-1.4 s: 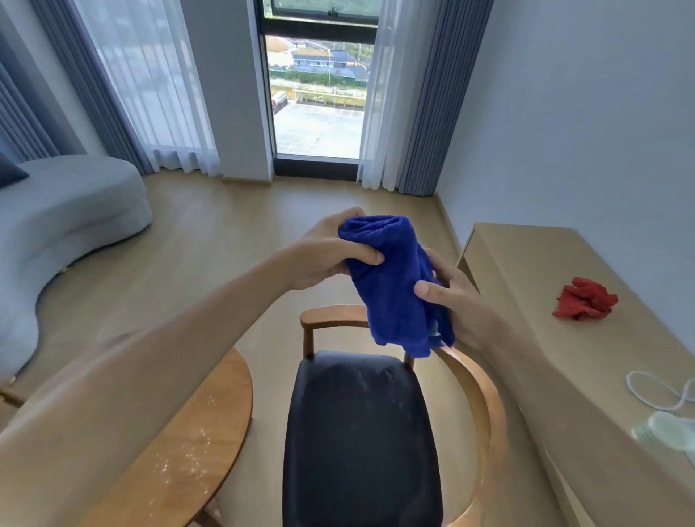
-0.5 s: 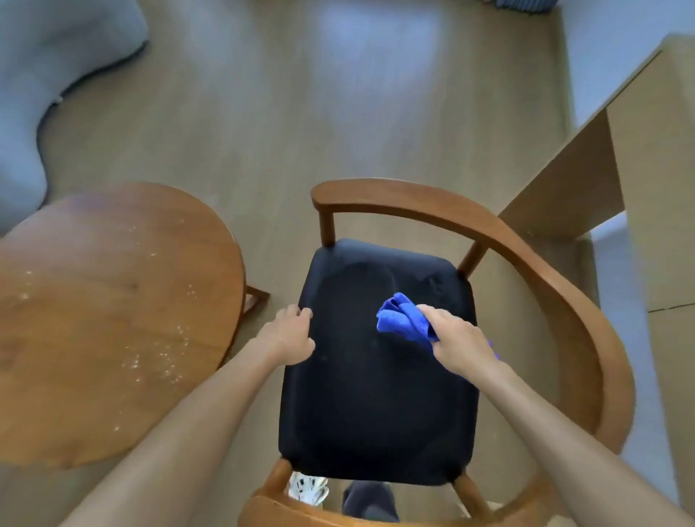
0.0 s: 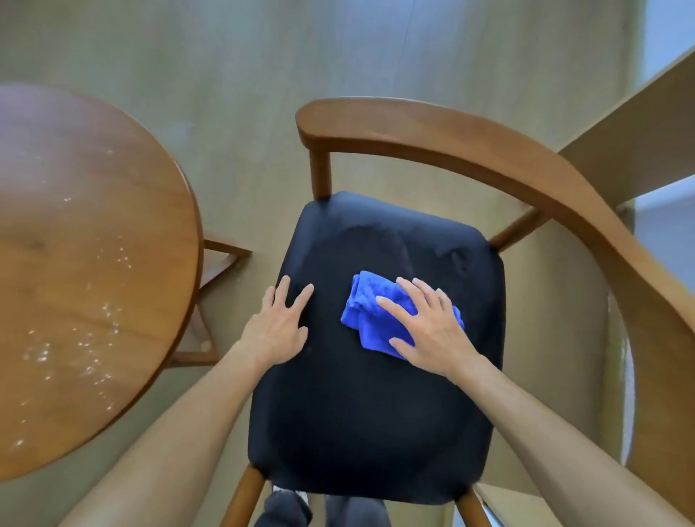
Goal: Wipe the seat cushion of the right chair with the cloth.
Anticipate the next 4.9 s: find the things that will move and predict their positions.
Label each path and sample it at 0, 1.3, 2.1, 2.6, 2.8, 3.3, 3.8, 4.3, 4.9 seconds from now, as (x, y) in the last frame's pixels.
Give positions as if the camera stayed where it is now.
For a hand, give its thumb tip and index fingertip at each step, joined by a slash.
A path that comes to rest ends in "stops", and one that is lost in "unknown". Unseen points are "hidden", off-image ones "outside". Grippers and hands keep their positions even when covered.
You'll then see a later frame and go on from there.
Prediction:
blue cloth: (393, 315) (434, 254) (421, 225) (421, 245) (494, 288) (479, 285) (394, 421) (434, 236) (492, 335)
left hand: (304, 322)/(308, 278) (316, 336)/(325, 283) stops
right hand: (399, 346)/(388, 305) (434, 268)/(432, 232) (420, 223)/(423, 194) (431, 261)/(412, 234) (500, 299)/(499, 266) (483, 294)/(475, 265) (399, 422)/(379, 425) (431, 226)/(447, 209) (500, 345)/(497, 320)

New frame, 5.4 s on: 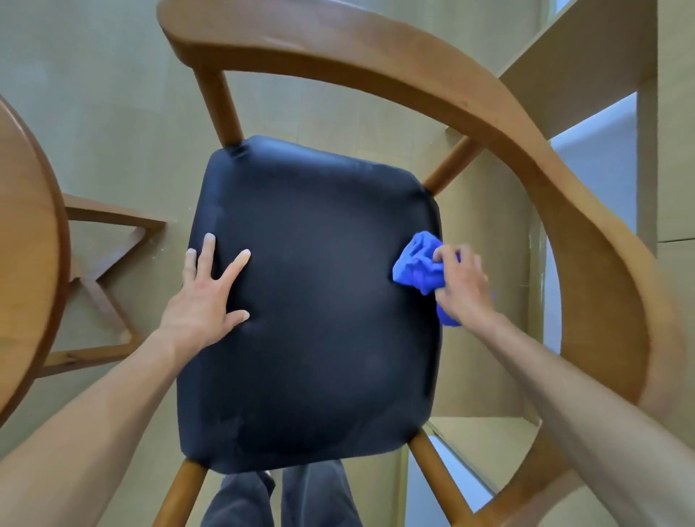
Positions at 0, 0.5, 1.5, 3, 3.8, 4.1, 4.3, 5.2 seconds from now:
blue cloth: (428, 273) (298, 360) (237, 200) (193, 439) (263, 450) (391, 419) (443, 383) (414, 335)
left hand: (243, 309)/(242, 248) (266, 322)/(280, 269) (211, 224)/(228, 185) (170, 366)/(198, 345) (207, 372)/(220, 329) (203, 377)/(220, 328) (202, 376)/(221, 328) (264, 356)/(257, 282)
right hand: (453, 289)/(439, 265) (300, 367)/(291, 333) (360, 287)/(364, 256) (214, 463)/(194, 409) (276, 471)/(235, 483) (408, 436)/(382, 451) (446, 393)/(421, 402) (426, 336)/(425, 300)

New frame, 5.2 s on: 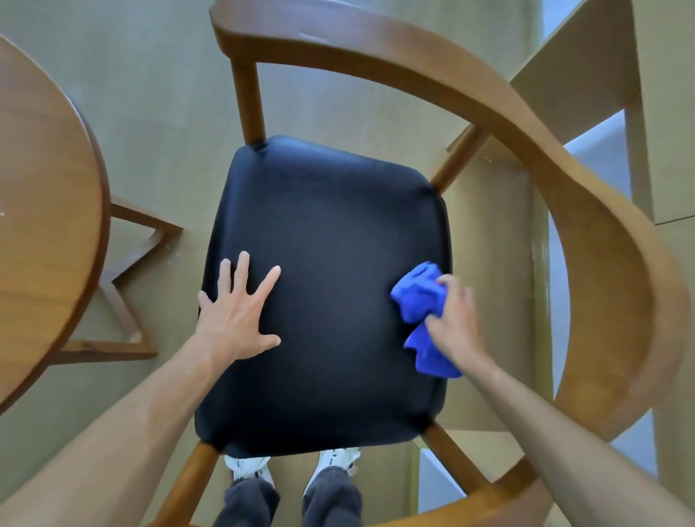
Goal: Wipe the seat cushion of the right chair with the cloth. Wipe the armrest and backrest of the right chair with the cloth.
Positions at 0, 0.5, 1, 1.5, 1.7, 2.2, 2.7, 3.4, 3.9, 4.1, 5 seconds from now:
blue cloth: (427, 317) (351, 229) (405, 202) (260, 206) (376, 203) (267, 218) (440, 254) (414, 396) outside outside outside
left hand: (280, 336)/(276, 263) (280, 339)/(277, 267) (279, 341)/(277, 267) (279, 340)/(272, 264) (278, 340)/(273, 264) (278, 340)/(270, 264) (282, 339)/(278, 265) (281, 345)/(276, 298) (324, 412)/(320, 352) (333, 459)/(323, 397) outside
right hand: (438, 317)/(436, 283) (344, 223)/(365, 189) (411, 195)/(409, 161) (264, 216)/(240, 191) (385, 198)/(374, 169) (269, 231)/(246, 201) (451, 262)/(442, 231) (416, 399)/(412, 341) outside/(509, 497) outside (478, 492)/(459, 481)

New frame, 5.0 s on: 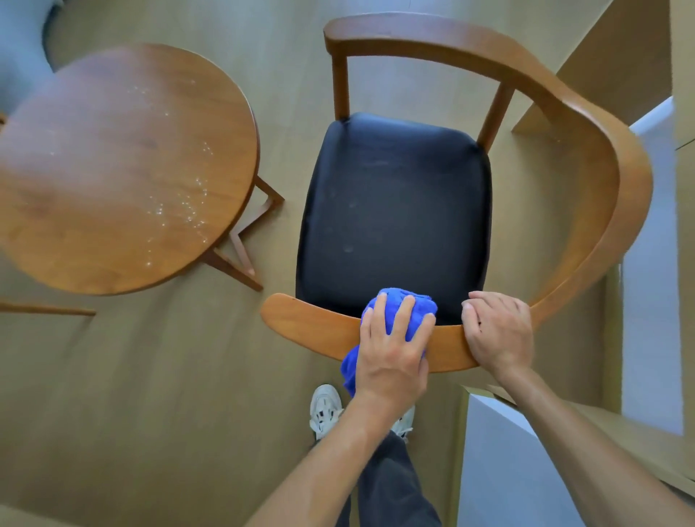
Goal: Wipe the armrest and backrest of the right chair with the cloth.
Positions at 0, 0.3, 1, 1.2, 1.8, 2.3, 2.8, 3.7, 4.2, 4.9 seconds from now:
blue cloth: (389, 332) (270, 309) (297, 319) (327, 322) (434, 345) (539, 318) (389, 343) (427, 342) (512, 323) (625, 188)
left hand: (415, 350)/(425, 319) (277, 307)/(285, 280) (299, 320)/(313, 296) (348, 335)/(357, 310) (333, 292)/(326, 273) (330, 287)/(318, 275) (324, 288)/(315, 280) (327, 291)/(317, 278) (329, 291)/(317, 276) (527, 279)/(503, 258)
right hand: (474, 305)/(467, 315) (471, 306)/(465, 313) (477, 306)/(467, 316) (475, 306)/(467, 317) (394, 330)/(421, 306) (530, 315)/(529, 285) (368, 337)/(360, 318) (438, 351)/(427, 328) (496, 325)/(497, 305) (618, 207)/(667, 161)

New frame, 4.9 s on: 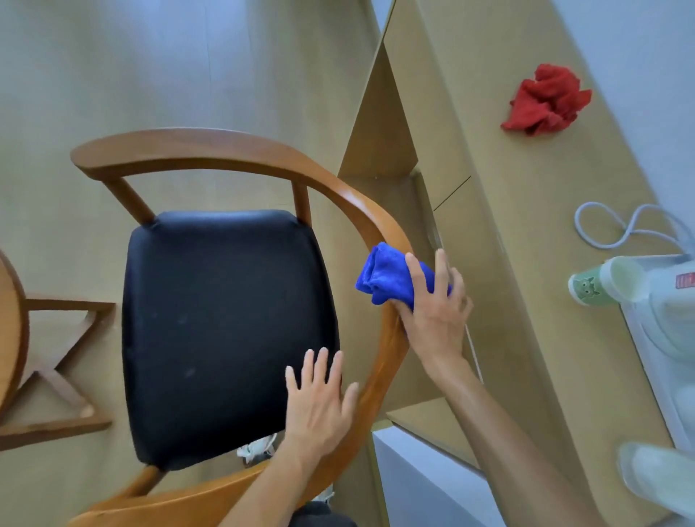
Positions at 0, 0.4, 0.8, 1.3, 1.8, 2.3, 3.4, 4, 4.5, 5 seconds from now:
blue cloth: (399, 278) (393, 271) (365, 215) (376, 212) (285, 156) (98, 181) (123, 138) (131, 136) (294, 151) (119, 140)
left hand: (352, 380)/(335, 350) (409, 348)/(391, 314) (388, 287)/(373, 276) (405, 203)/(400, 190) (291, 145)/(281, 123) (58, 152)/(58, 149) (133, 135)/(118, 116) (135, 137)/(122, 116) (306, 157)/(307, 148) (122, 136)/(107, 119)
right hand: (399, 294)/(417, 253) (373, 276)/(407, 250) (346, 222)/(360, 174) (401, 214)/(419, 192) (317, 189)/(332, 168) (293, 179)/(308, 163) (294, 177)/(307, 167) (303, 179)/(312, 173) (310, 183)/(316, 175) (303, 177)/(314, 174)

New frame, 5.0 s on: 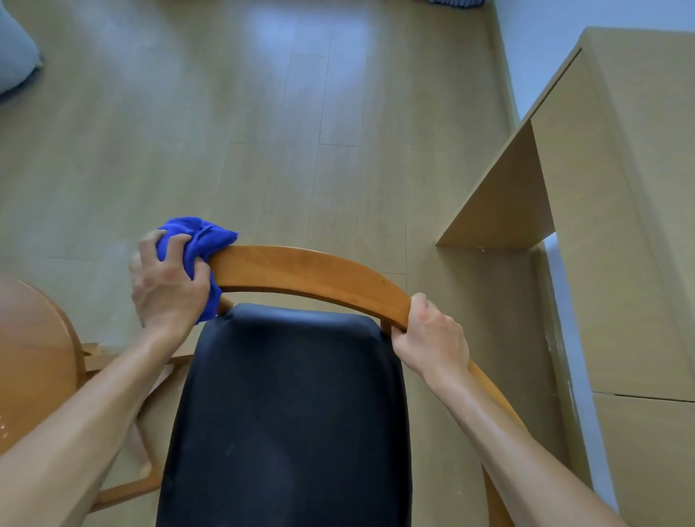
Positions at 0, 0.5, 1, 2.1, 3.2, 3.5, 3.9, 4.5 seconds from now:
blue cloth: (193, 261) (440, 332) (547, 456) (328, 458) (232, 455) (240, 454) (202, 509) outside
left hand: (197, 257)/(186, 238) (459, 346)/(458, 329) (568, 476)/(574, 436) (199, 497)/(203, 467) (202, 487)/(212, 437) (240, 480)/(254, 435) (208, 510)/(218, 475) outside
right hand: (396, 315)/(412, 315) (470, 353)/(474, 361) (591, 453)/(625, 399) (315, 448)/(324, 411) (294, 444)/(289, 406) (327, 446)/(329, 411) (321, 449)/(330, 419) (319, 451)/(332, 418)

